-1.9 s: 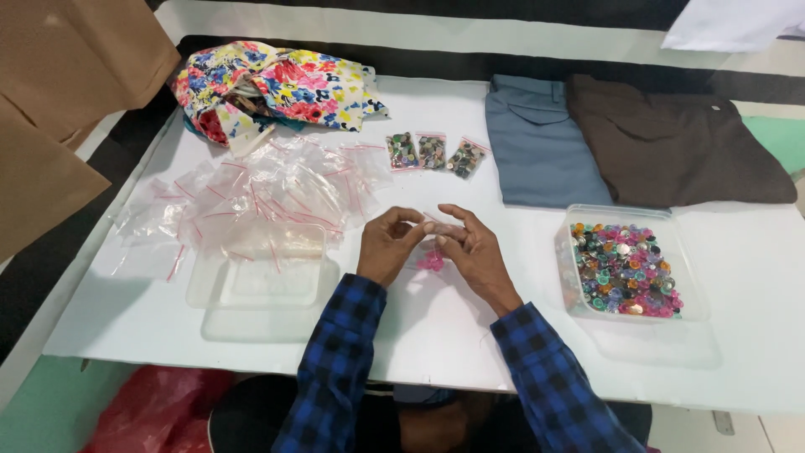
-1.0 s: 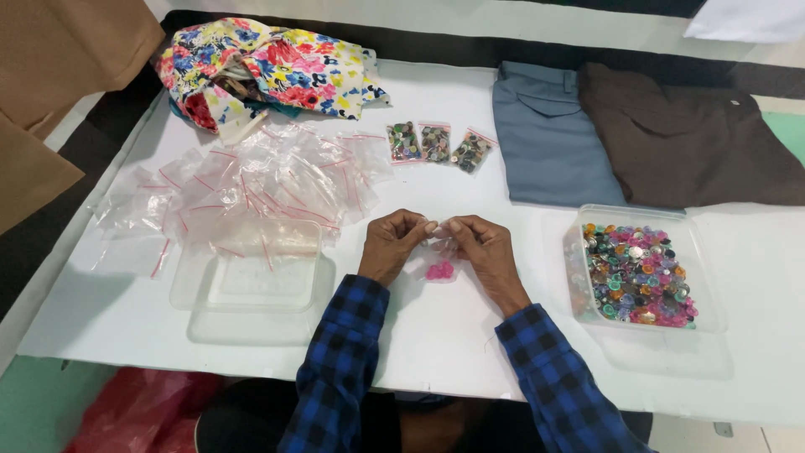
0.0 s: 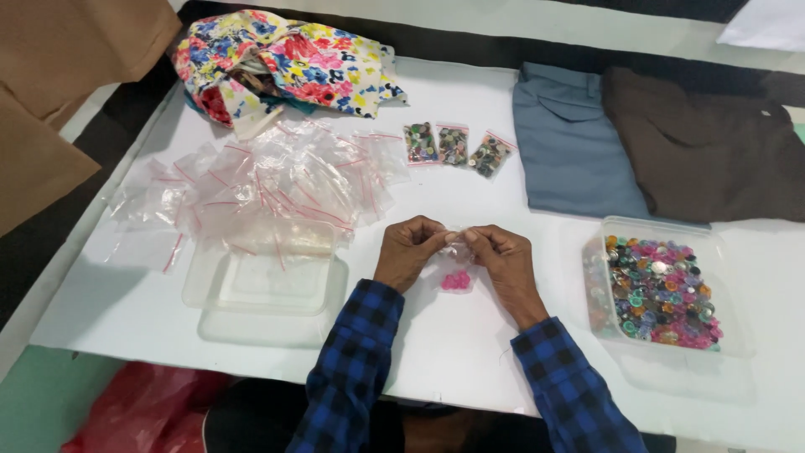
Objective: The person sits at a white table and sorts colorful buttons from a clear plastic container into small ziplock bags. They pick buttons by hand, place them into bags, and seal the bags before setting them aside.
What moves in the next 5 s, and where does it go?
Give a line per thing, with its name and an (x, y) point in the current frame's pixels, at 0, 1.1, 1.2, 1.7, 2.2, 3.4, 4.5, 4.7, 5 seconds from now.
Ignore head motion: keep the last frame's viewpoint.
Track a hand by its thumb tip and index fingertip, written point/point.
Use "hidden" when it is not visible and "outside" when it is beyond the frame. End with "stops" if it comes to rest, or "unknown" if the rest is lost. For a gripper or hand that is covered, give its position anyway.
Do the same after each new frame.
ziplock bag with pink buttons: (455, 264) (284, 279) (281, 283) (290, 283) (316, 276) (325, 270) (325, 273) (326, 276) (316, 270)
left hand: (457, 236)/(451, 230) (283, 272)/(262, 255) (286, 277)/(269, 265) (297, 286)/(294, 274) (316, 288)/(322, 268) (314, 284)/(328, 274) stops
right hand: (466, 232)/(461, 236) (300, 240)/(300, 244) (293, 250)/(295, 248) (292, 273)/(302, 274) (333, 278)/(324, 254) (349, 285)/(339, 251) (345, 289)/(341, 251) (345, 290)/(342, 253) (345, 293)/(347, 248)

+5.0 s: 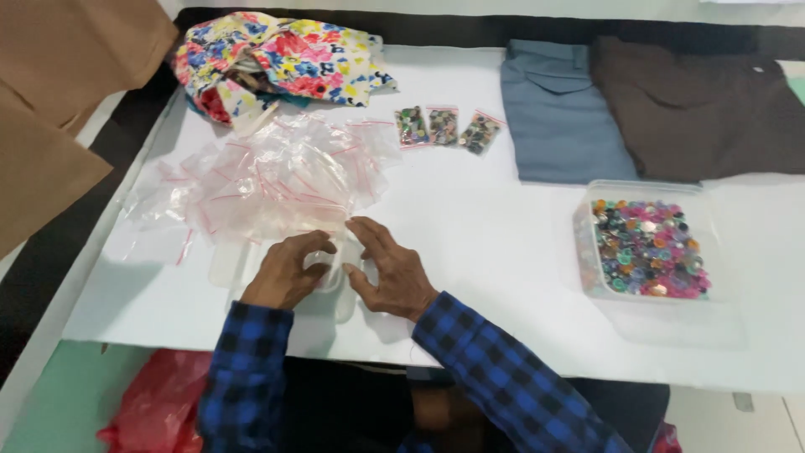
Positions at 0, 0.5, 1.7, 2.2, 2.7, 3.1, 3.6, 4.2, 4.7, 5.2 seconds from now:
left hand: (324, 268)/(334, 255) (414, 239)/(420, 226) (631, 238)/(632, 211) (619, 232)/(624, 222) (620, 235)/(622, 226) (620, 231)/(621, 224) (617, 232)/(617, 226) (621, 234)/(624, 225) (615, 230)/(618, 226) (623, 232)/(630, 214)
right hand: (347, 268)/(346, 226) (440, 243)/(441, 220) (664, 220)/(660, 211) (673, 220)/(667, 217) (667, 224)/(667, 227) (642, 240)/(638, 242) (651, 229)/(651, 236) (663, 243)/(662, 242) (640, 218)/(635, 218) (651, 220)/(637, 217)

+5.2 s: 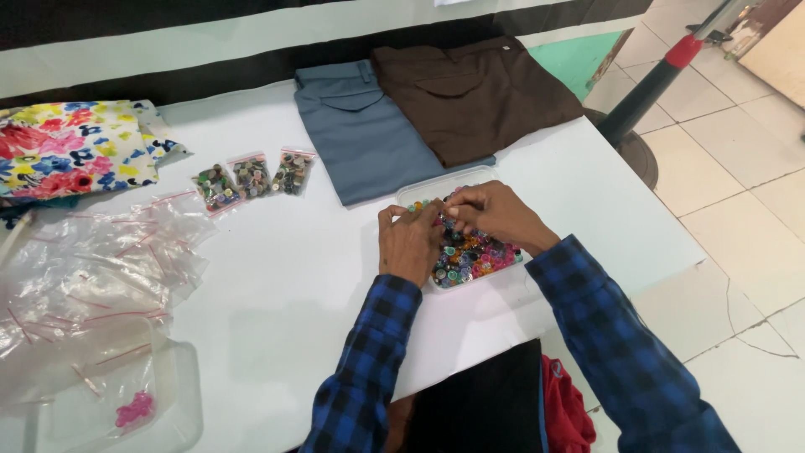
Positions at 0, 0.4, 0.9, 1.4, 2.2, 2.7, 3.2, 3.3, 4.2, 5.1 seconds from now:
right hand: (450, 213)/(442, 213) (447, 217)/(436, 217) (450, 210)/(439, 210) (451, 213)/(447, 207) (456, 205)/(453, 197) (455, 207)/(452, 206) (455, 211)/(450, 202) (459, 212)/(449, 198) (450, 212)/(440, 191) (452, 210)/(448, 197)

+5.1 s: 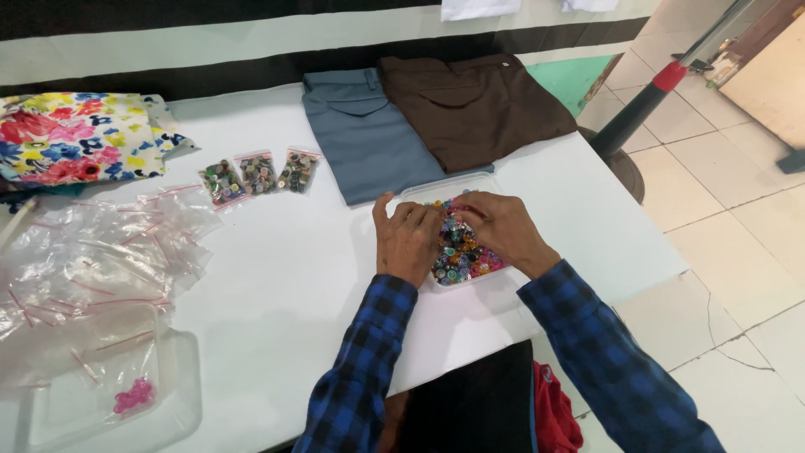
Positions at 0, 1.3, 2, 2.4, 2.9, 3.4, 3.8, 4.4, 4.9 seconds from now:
left hand: (440, 216)/(438, 221) (310, 301)/(312, 295) (308, 306)/(306, 291) (308, 306)/(306, 290) (309, 300)/(302, 284) (436, 248)/(435, 237) (435, 241)/(436, 236) (425, 230)/(432, 214) (425, 229)/(433, 217)
right hand: (455, 213)/(452, 200) (316, 303)/(313, 291) (317, 307)/(309, 288) (319, 306)/(312, 286) (322, 302)/(316, 275) (448, 216)/(431, 212) (450, 229)/(444, 230) (443, 214)/(449, 216) (466, 238)/(458, 244)

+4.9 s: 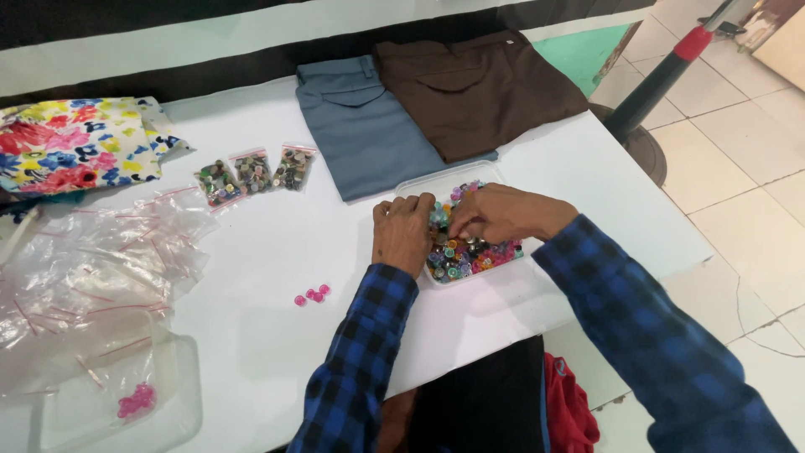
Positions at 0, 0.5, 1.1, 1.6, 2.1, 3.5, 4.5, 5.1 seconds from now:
left hand: (422, 223)/(429, 210) (423, 223)/(433, 214) (420, 222)/(429, 213) (421, 223)/(428, 208) (417, 226)/(420, 193) (431, 219)/(428, 199) (424, 216)/(429, 203) (422, 214)/(427, 207)
right hand: (461, 232)/(454, 239) (476, 201)/(465, 202) (441, 216)/(442, 223) (476, 215)/(475, 219) (442, 213)/(445, 214) (444, 205)/(443, 211) (456, 207)/(458, 205) (447, 201)/(445, 203)

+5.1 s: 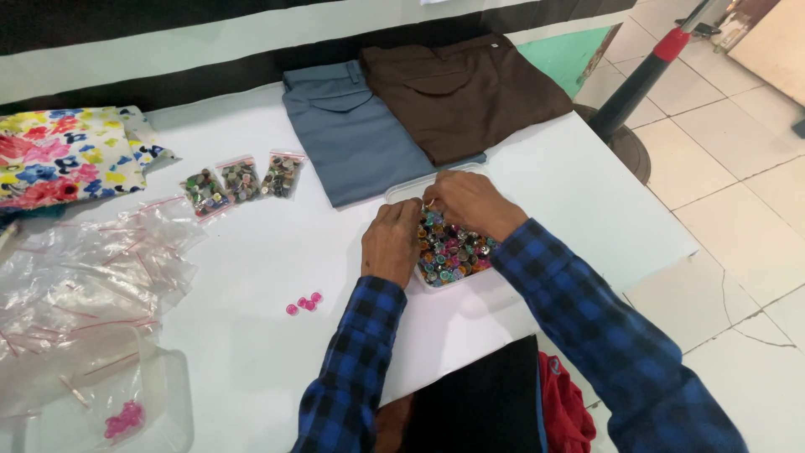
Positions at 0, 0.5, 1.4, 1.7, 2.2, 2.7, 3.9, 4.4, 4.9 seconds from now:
left hand: (414, 218)/(418, 211) (409, 219)/(414, 210) (420, 221)/(424, 212) (420, 221)/(423, 216) (421, 220)/(423, 216) (420, 220)/(423, 217) (292, 335)/(294, 331) (294, 338)/(277, 316) (297, 338)/(287, 316)
right hand: (438, 204)/(436, 206) (435, 211)/(429, 214) (435, 212)/(423, 214) (456, 200)/(448, 198) (454, 192)/(452, 197) (439, 214)/(438, 215) (310, 332)/(304, 327) (310, 336)/(309, 300) (302, 341)/(297, 307)

